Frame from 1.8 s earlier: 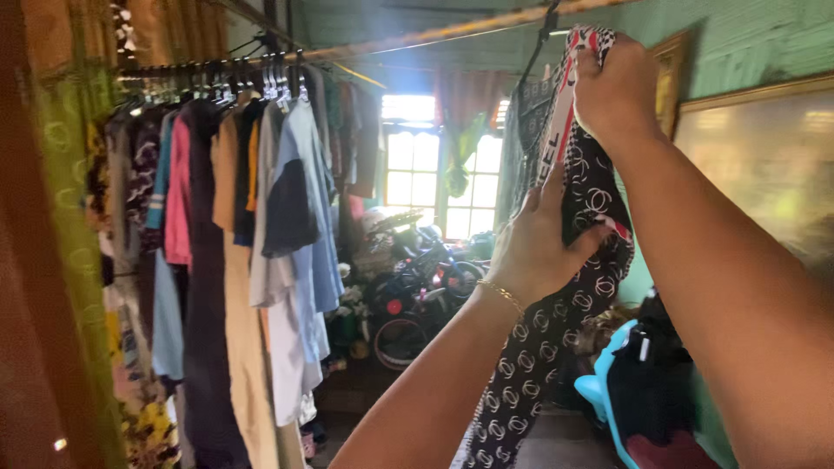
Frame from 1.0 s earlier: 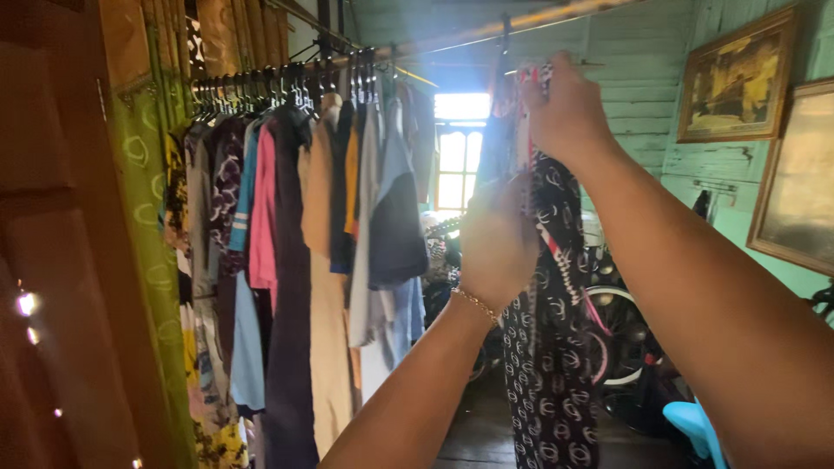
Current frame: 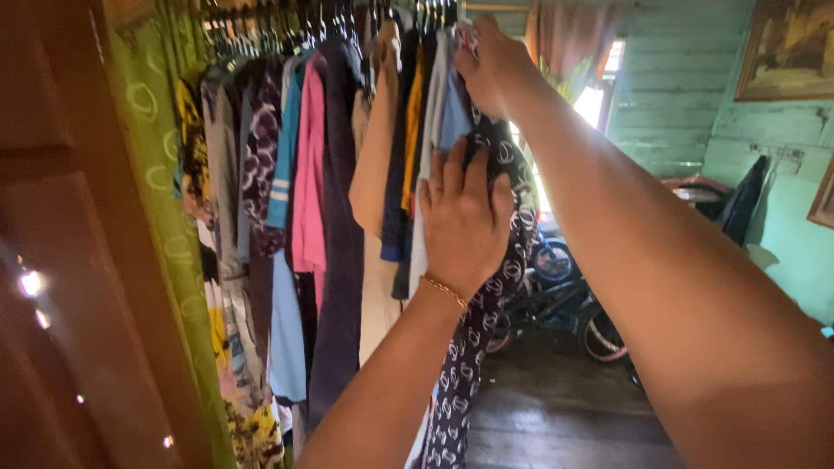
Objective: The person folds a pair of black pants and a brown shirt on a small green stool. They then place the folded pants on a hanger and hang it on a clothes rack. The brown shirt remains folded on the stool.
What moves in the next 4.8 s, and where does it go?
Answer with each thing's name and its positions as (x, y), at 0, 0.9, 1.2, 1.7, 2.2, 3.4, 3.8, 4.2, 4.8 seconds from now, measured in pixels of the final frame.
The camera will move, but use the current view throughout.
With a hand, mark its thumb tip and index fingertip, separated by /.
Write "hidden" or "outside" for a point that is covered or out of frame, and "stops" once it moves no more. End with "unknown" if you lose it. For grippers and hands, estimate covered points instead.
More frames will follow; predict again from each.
black logo-patterned garment on a hanger: (493, 287) (475, 293) (481, 279) (503, 302) (551, 332) outside stops
left hand: (501, 180)/(481, 148) (467, 160)/(489, 173) (481, 199)/(477, 151) (466, 217)/(482, 188) (509, 249)/(519, 219) outside outside outside outside
right hand: (461, 56)/(477, 28) (495, 202)/(478, 143) (526, 161)/(503, 115) (537, 208)/(551, 202) (540, 234)/(542, 242) outside outside outside outside

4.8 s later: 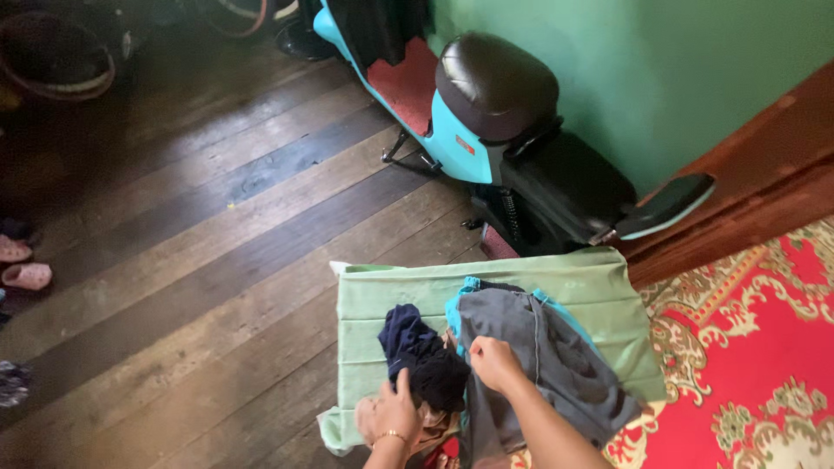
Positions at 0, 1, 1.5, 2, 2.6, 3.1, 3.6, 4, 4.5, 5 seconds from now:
black and gray pants with turquoise stripes: (545, 365) (555, 362) (560, 367) (553, 371) (485, 342) (455, 242) (432, 335) (425, 341) (419, 345) (414, 357)
brown shirt: (410, 419) (436, 376) (450, 358) (543, 379) stops
dark navy garment: (421, 358) (414, 331) (412, 329) (412, 329) (412, 329) (412, 329) hidden hidden hidden hidden
left hand: (418, 408)/(402, 371) (411, 349)/(391, 328) (466, 384)/(459, 349) (468, 324)/(483, 334) (446, 296)/(455, 284) (397, 271)/(394, 237) (460, 435)/(463, 434) (428, 407)/(432, 410) (406, 334)/(405, 313) (391, 338)/(384, 350)
right hand: (474, 353)/(474, 352) (500, 344)/(502, 342) (523, 351)/(520, 365) (530, 340)/(518, 328) (497, 349)/(504, 352) (525, 250)/(521, 252) (466, 345)/(477, 340) (451, 354)/(447, 338) (427, 357)/(425, 332) (437, 349)/(449, 317)

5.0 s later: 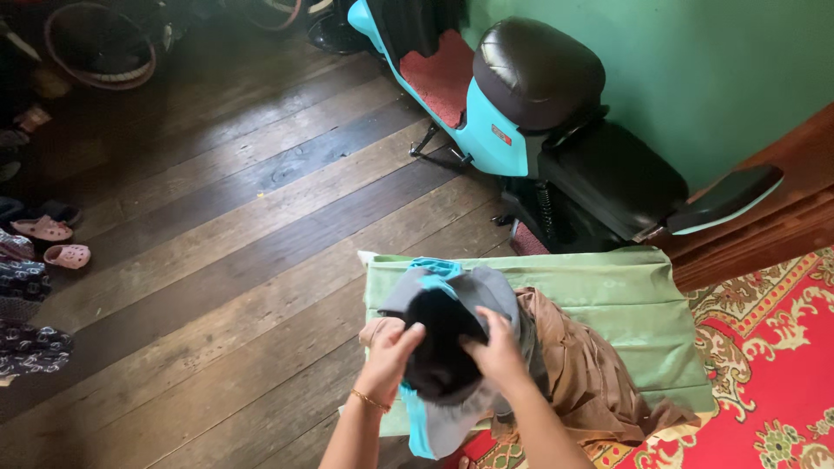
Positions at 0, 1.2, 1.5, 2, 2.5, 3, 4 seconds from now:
black and gray pants with turquoise stripes: (446, 345) (455, 334) (448, 330) (455, 335) (474, 304) (458, 318) (460, 337)
left hand: (421, 326)/(413, 338) (395, 318)/(404, 318) (378, 316)/(395, 311) (373, 298)/(378, 295) (408, 321)/(412, 304) (419, 322)/(416, 308) (438, 320)/(431, 314)
right hand: (467, 341)/(480, 309) (493, 298)/(470, 307) (483, 290)/(496, 269) (494, 291)/(479, 291) (538, 231)/(518, 227) (495, 303)/(495, 301) (484, 312)/(477, 296)

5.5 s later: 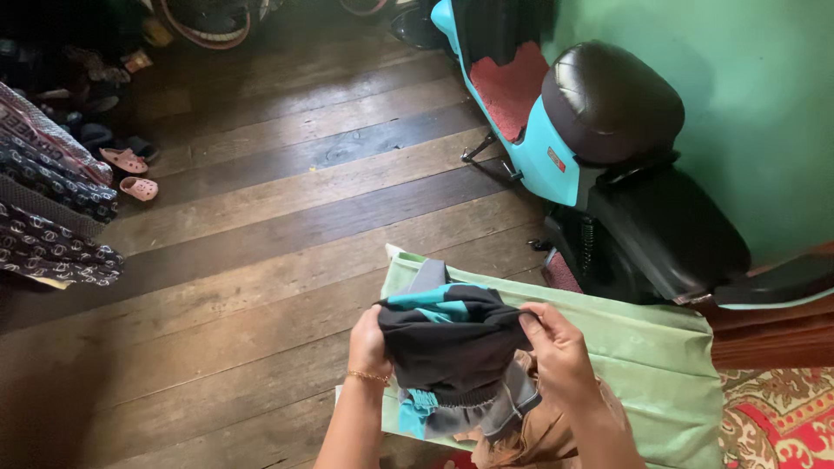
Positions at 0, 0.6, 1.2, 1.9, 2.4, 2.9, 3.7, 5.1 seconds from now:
black and gray pants with turquoise stripes: (450, 349) (470, 322) (455, 327) (472, 329) (458, 331) (456, 327) (499, 319) (499, 314)
left hand: (377, 301)/(391, 299) (457, 312)/(448, 301) (413, 299)/(426, 289) (460, 325)/(448, 310) (399, 297)/(409, 295) (421, 283)/(429, 280) (478, 315)/(491, 316) (480, 323)/(481, 317)
right hand: (524, 318)/(517, 310) (530, 295)/(520, 282) (494, 336)/(485, 319) (503, 283)/(488, 283) (519, 300)/(515, 286) (492, 287)/(491, 287) (562, 265)/(567, 243) (525, 270)/(526, 272)

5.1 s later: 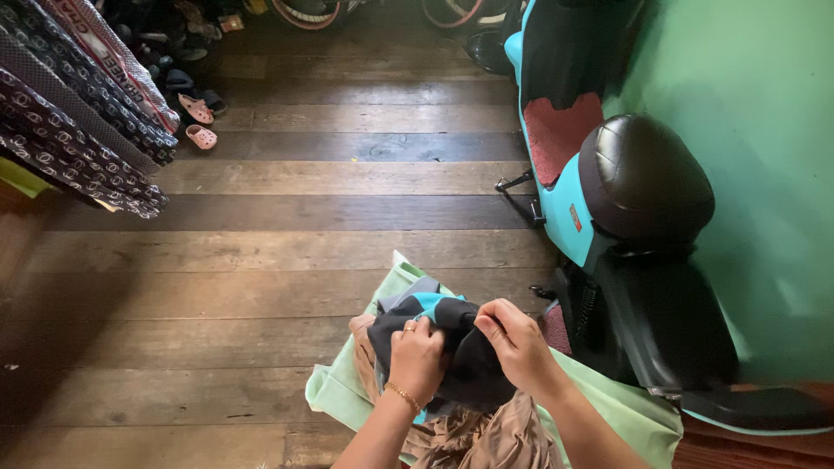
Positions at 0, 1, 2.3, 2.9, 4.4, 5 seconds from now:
black and gray pants with turquoise stripes: (450, 349) (427, 343) (434, 351) (435, 344) (443, 345) (426, 341)
left hand: (436, 351)/(438, 346) (392, 319)/(398, 315) (418, 319)/(428, 327) (366, 298)/(393, 293) (407, 312)/(422, 311) (382, 298)/(391, 298)
right hand: (479, 318)/(482, 320) (460, 351)/(460, 323) (460, 338)/(466, 330) (501, 308)/(504, 304) (478, 316)/(485, 311) (459, 372)/(451, 367)

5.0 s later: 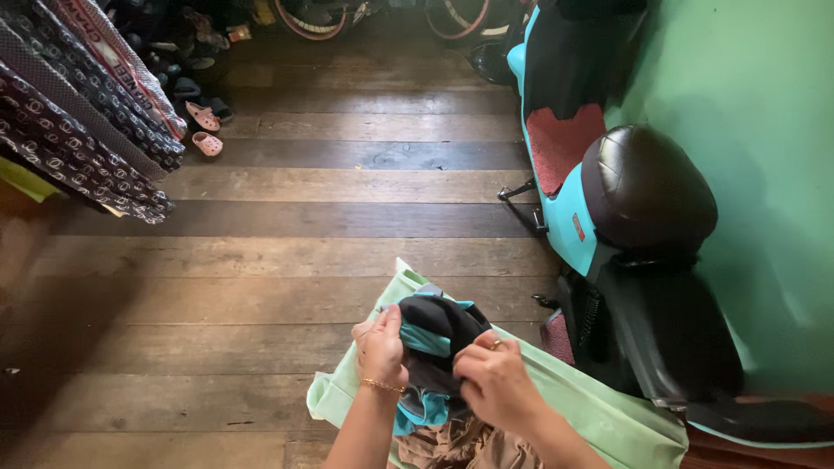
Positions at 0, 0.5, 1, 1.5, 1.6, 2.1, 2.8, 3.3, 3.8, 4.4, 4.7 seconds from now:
black and gray pants with turquoise stripes: (434, 349) (435, 356) (459, 345) (452, 359) (446, 352) (438, 352) (493, 342) (478, 368) (451, 350) (459, 351) (461, 358)
left hand: (389, 305)/(398, 306) (415, 308)/(416, 303) (462, 352)/(433, 292) (401, 308)/(411, 310) (395, 314)/(408, 307) (380, 301)/(379, 290) (427, 313)/(417, 299) (442, 368)/(421, 366) (409, 366)/(408, 355) (401, 340)/(403, 320) (454, 379)/(406, 350)
right hand: (468, 381)/(460, 376) (450, 358)/(442, 347) (480, 288)/(481, 282) (471, 327)/(468, 320) (480, 308)/(473, 308) (477, 311)/(464, 313) (539, 304)/(531, 303) (553, 397)/(559, 379) (479, 366)/(471, 320) (471, 380)/(466, 359) (480, 335)/(477, 345)

